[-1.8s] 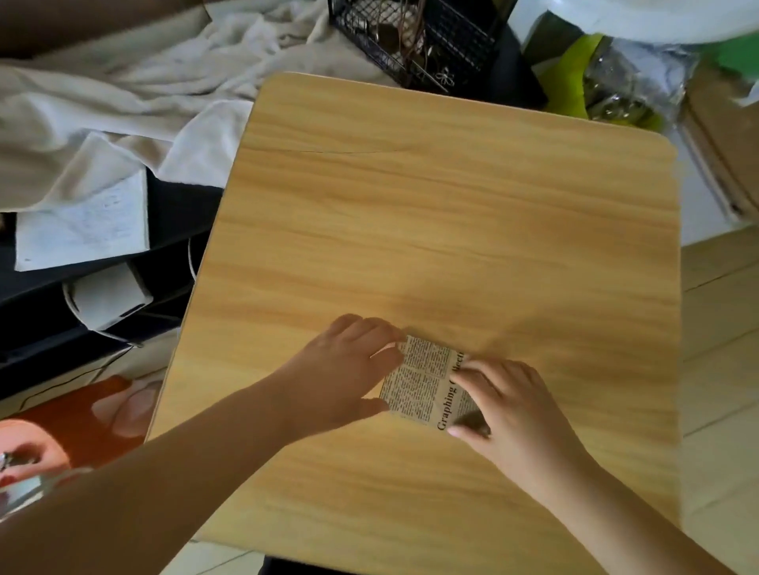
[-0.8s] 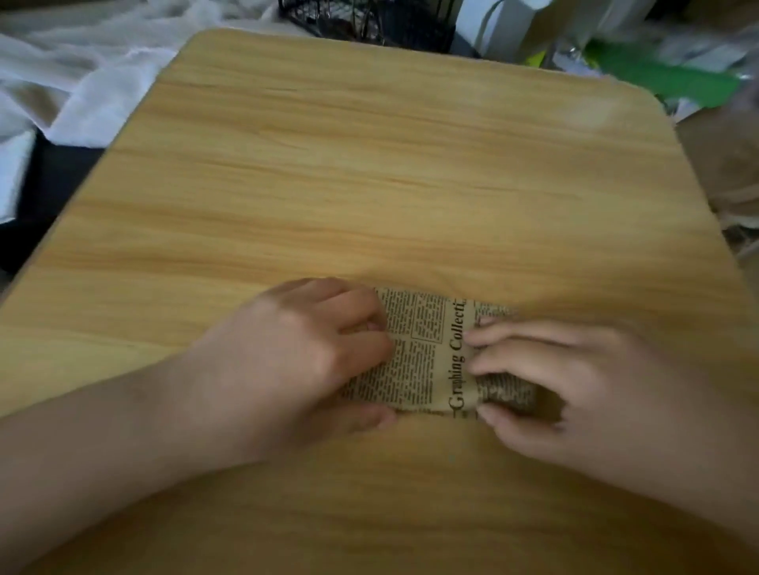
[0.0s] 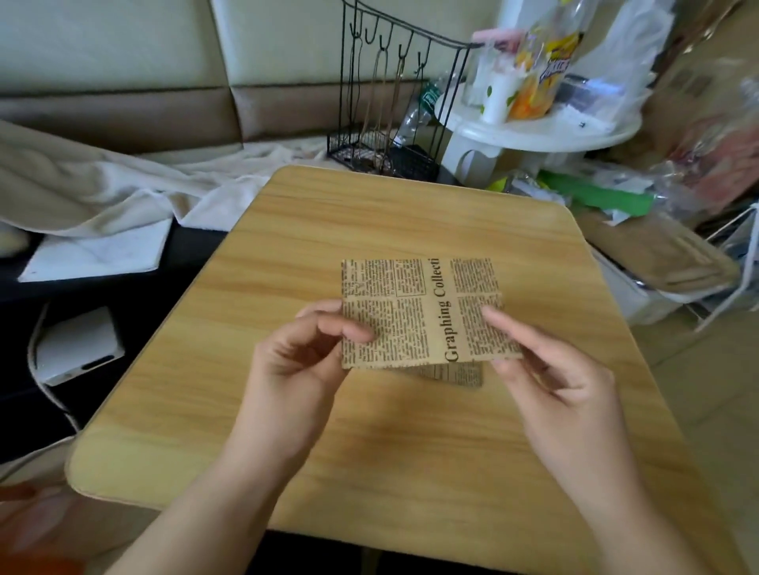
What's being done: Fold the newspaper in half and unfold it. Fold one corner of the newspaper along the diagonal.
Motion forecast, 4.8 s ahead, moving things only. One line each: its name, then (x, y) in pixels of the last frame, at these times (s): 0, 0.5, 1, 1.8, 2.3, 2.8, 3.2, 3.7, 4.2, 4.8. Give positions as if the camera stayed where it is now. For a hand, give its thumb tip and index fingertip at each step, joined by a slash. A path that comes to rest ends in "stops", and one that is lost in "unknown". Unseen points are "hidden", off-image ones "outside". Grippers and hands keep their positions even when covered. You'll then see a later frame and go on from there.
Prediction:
brown newspaper sheet with "Graphing Collection" headline: (425, 313) (448, 502) (404, 344) (471, 452) (458, 264) (453, 248) (405, 307) (395, 319) (411, 324) (408, 323)
left hand: (373, 342)/(378, 343) outside/(337, 504) (381, 398)/(400, 356) outside/(419, 512) (448, 309)/(362, 251) (415, 276)/(394, 207) (409, 320)/(412, 279) (394, 303)/(395, 262) (415, 307)/(412, 277) (405, 303)/(416, 267)
right hand: (490, 362)/(482, 318) (494, 513)/(516, 497) (451, 419)/(439, 363) (598, 568)/(549, 502) (523, 275)/(525, 290) (490, 260)/(504, 256) (428, 301)/(457, 250) (415, 297)/(449, 243) (447, 298)/(476, 244) (459, 291)/(454, 300)

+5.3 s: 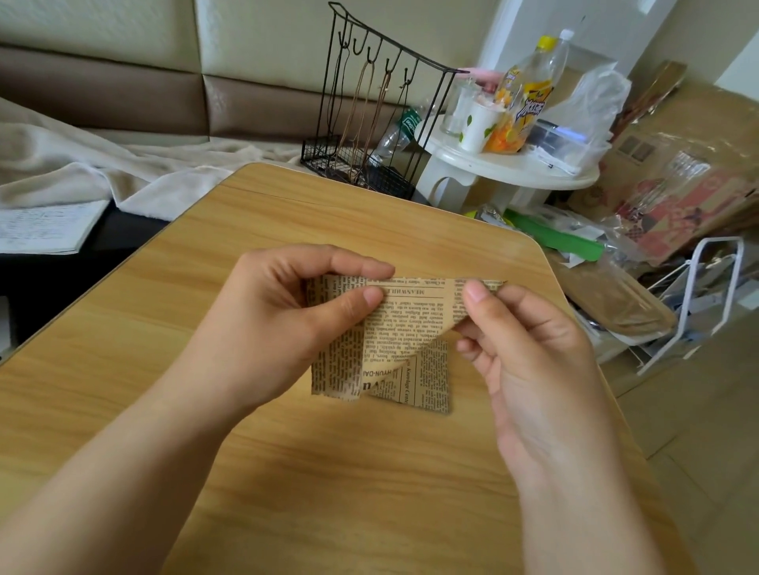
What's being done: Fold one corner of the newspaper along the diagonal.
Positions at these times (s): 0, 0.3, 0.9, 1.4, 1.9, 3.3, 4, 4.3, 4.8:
brown newspaper sheet with "Graphing Collection" headline: (387, 326) (385, 322) (387, 323) (383, 330) (370, 335) (298, 412) (305, 405) (301, 410) (305, 415)
left hand: (387, 297)/(403, 273) (383, 290)/(395, 264) (385, 289)/(398, 261) (386, 298)/(387, 272) (373, 297)/(381, 282) (310, 398)/(321, 347) (325, 396)/(327, 346) (320, 386)/(336, 347) (324, 398)/(345, 352)
right hand: (466, 291)/(452, 298) (473, 295)/(465, 295) (453, 284)/(447, 298) (439, 305)/(433, 327) (423, 312)/(423, 333) (340, 365)/(339, 383) (353, 375)/(345, 378) (354, 375)/(342, 378) (352, 373)/(349, 393)

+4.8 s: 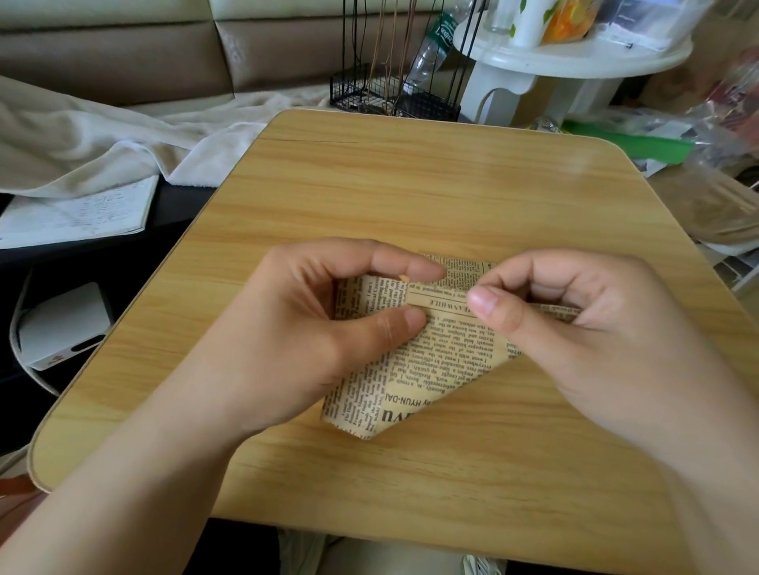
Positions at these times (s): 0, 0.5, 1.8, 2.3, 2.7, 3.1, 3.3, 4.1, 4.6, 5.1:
brown newspaper sheet with "Graphing Collection" headline: (417, 347) (421, 303) (422, 314) (422, 318) (416, 322) (418, 324) (416, 327) (406, 370) stops
left hand: (438, 327)/(454, 274) (418, 278)/(447, 227) (428, 291)/(440, 231) (446, 290)/(443, 236) (437, 287)/(442, 251) (434, 282)/(440, 259) (434, 284)/(439, 255) (406, 342)/(421, 295) (415, 339)/(417, 337) (414, 328)/(423, 324)
right hand: (463, 297)/(461, 321) (495, 252)/(505, 273) (478, 283)/(460, 264) (460, 286)/(453, 258) (461, 282)/(440, 262) (467, 285)/(451, 266) (464, 287)/(450, 268) (424, 348)/(441, 367) (428, 367)/(415, 369) (445, 419)/(423, 387)

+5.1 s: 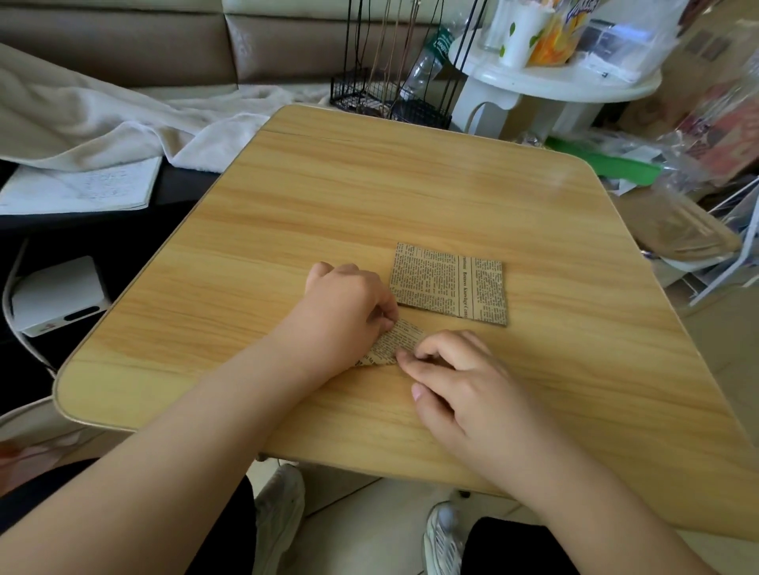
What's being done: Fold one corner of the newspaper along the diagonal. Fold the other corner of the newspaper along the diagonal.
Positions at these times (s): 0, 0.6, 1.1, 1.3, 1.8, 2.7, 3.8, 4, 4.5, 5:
brown newspaper sheet with "Graphing Collection" headline: (385, 341) (384, 337) (386, 331) (386, 336) (387, 334) (375, 337) (373, 345) (374, 345) (373, 347) (418, 327)
left hand: (395, 306)/(402, 304) (395, 350)/(385, 349) (398, 363)/(385, 357) (398, 362)/(385, 354) (399, 364)/(387, 355) (344, 356)/(350, 351) (342, 372)/(335, 364) (344, 369)/(328, 353) (345, 363)/(303, 286) (411, 387)/(396, 326)
right hand: (416, 379)/(399, 356) (422, 389)/(407, 377) (407, 359)/(425, 367) (418, 360)/(440, 372) (406, 359)/(418, 361) (399, 361)/(412, 367) (447, 364)/(452, 354) (459, 367)/(470, 376) (407, 351)/(422, 355) (478, 330)/(512, 263)

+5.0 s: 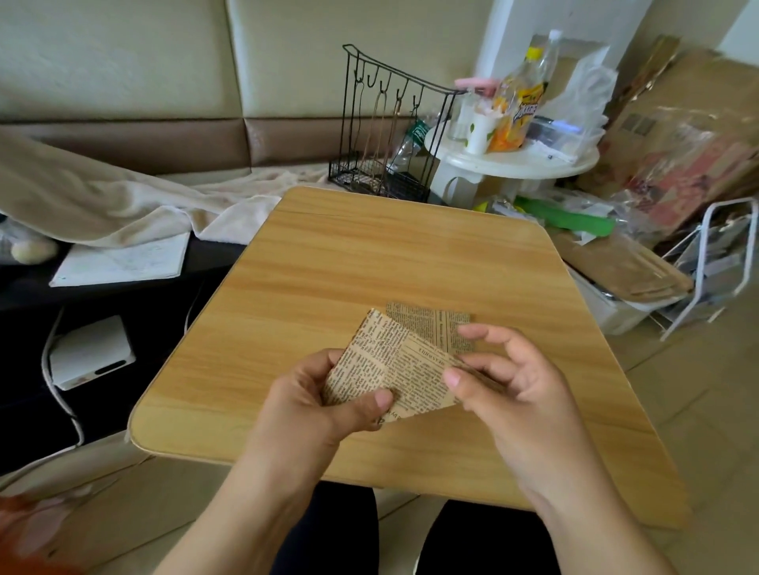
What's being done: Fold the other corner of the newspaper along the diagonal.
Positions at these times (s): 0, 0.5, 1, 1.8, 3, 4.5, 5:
brown newspaper sheet with "Graphing Collection" headline: (397, 371) (425, 391) (431, 397) (433, 391) (390, 399) (368, 403) (364, 399)
left hand: (393, 410)/(384, 371) (427, 445)/(424, 408) (435, 360)/(433, 320) (425, 351)/(425, 340) (372, 360)/(366, 351) (363, 420)/(373, 422) (371, 425)/(371, 422)
right hand: (436, 372)/(452, 330) (463, 361)/(496, 306) (487, 362)/(505, 279) (446, 359)/(449, 323) (397, 427)/(412, 469) (377, 378)/(386, 371) (376, 428)/(381, 433)

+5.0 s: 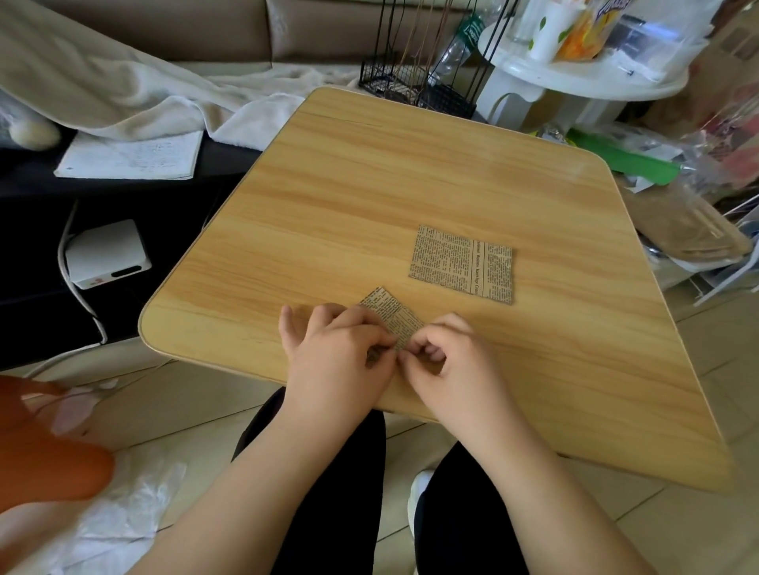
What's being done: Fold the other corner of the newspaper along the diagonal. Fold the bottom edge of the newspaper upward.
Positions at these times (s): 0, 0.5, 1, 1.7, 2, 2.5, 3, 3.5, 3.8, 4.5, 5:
brown newspaper sheet with "Graphing Collection" headline: (389, 324) (392, 332) (389, 325) (380, 331) (386, 325) (386, 330) (383, 332) (406, 331) (427, 342) (434, 329) (419, 346)
left hand: (394, 352)/(394, 349) (392, 342)/(396, 335) (391, 343)/(395, 336) (327, 344)/(327, 351) (375, 343)/(370, 342) (357, 349)/(348, 350) (361, 343)/(334, 289) (393, 336)/(359, 252) (426, 300)/(430, 277) (388, 349)/(416, 334) (409, 356)/(387, 356)
right hand: (399, 355)/(405, 360) (438, 354)/(452, 364) (396, 356)/(408, 359) (396, 354)/(411, 362) (381, 354)/(408, 360) (432, 357)/(455, 367) (400, 329)/(427, 314) (429, 338)/(426, 322) (452, 296)/(442, 240) (462, 368)/(453, 336) (439, 367)/(453, 361)

